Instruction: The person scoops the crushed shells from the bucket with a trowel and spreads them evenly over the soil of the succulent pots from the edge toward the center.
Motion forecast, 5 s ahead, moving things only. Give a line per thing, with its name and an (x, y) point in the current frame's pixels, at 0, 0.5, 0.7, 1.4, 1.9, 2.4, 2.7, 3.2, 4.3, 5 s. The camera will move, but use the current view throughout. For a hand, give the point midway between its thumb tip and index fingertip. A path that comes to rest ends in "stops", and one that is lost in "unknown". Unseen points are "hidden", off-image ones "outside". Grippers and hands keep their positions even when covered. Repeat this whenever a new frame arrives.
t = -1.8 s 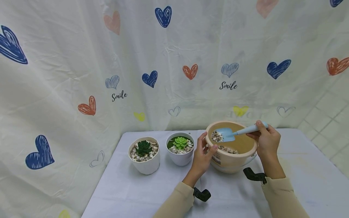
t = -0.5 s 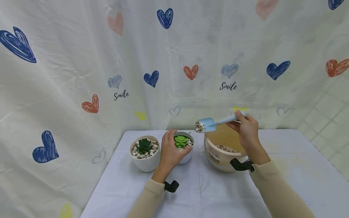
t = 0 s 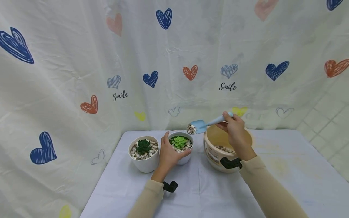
right hand: (229, 114) (224, 115) (223, 116) (221, 116) (221, 116) (220, 116) (220, 116) (221, 115) (220, 115) (217, 115)

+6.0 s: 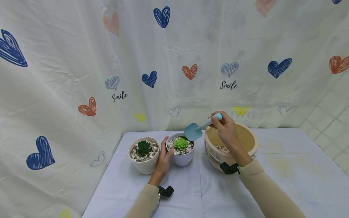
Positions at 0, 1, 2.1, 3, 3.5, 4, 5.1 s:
light blue trowel: (201, 127) (204, 125) (236, 133) (229, 138) (227, 141) stops
left hand: (175, 142) (179, 145) (214, 156) (216, 138) stops
right hand: (216, 116) (221, 114) (250, 121) (232, 128) (233, 130) (233, 131) (236, 128)

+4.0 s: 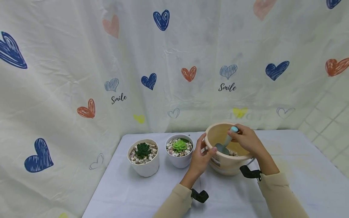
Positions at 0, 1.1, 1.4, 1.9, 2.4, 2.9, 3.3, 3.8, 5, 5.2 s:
light blue trowel: (226, 143) (226, 143) (226, 143) (228, 140) (229, 137) (231, 134) (236, 134) (238, 134) (234, 129) (228, 127)
left hand: (215, 140) (215, 140) (215, 140) (215, 140) (215, 140) (215, 140) (215, 140) (215, 140) (214, 150) (206, 151)
right hand: (233, 132) (235, 129) (236, 129) (241, 125) (244, 123) (251, 122) (258, 122) (262, 123) (259, 118) (251, 116)

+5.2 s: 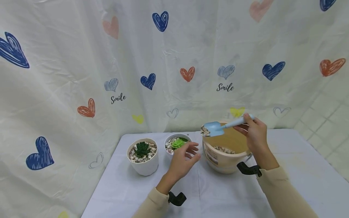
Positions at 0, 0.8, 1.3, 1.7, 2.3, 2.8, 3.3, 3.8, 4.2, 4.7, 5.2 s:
light blue trowel: (226, 126) (209, 126) (206, 127) (206, 127) (206, 127) (205, 127) (205, 127) (205, 127) (204, 127) (203, 127) (200, 128)
left hand: (204, 149) (183, 143) (181, 144) (179, 145) stops
right hand: (248, 115) (229, 115) (226, 116) (225, 117) (222, 116) (221, 116) (221, 116) (220, 116) (219, 116) (217, 116) (213, 118)

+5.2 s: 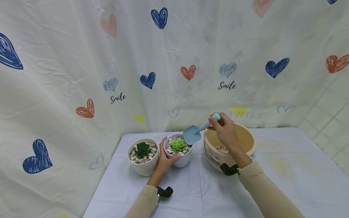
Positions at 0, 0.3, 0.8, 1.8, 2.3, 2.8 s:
light blue trowel: (201, 128) (203, 127) (206, 124) (238, 132) (234, 141) (235, 144)
left hand: (178, 145) (178, 145) (176, 144) (206, 156) (214, 144) (216, 140)
right hand: (215, 118) (217, 116) (223, 113) (257, 121) (244, 128) (242, 133)

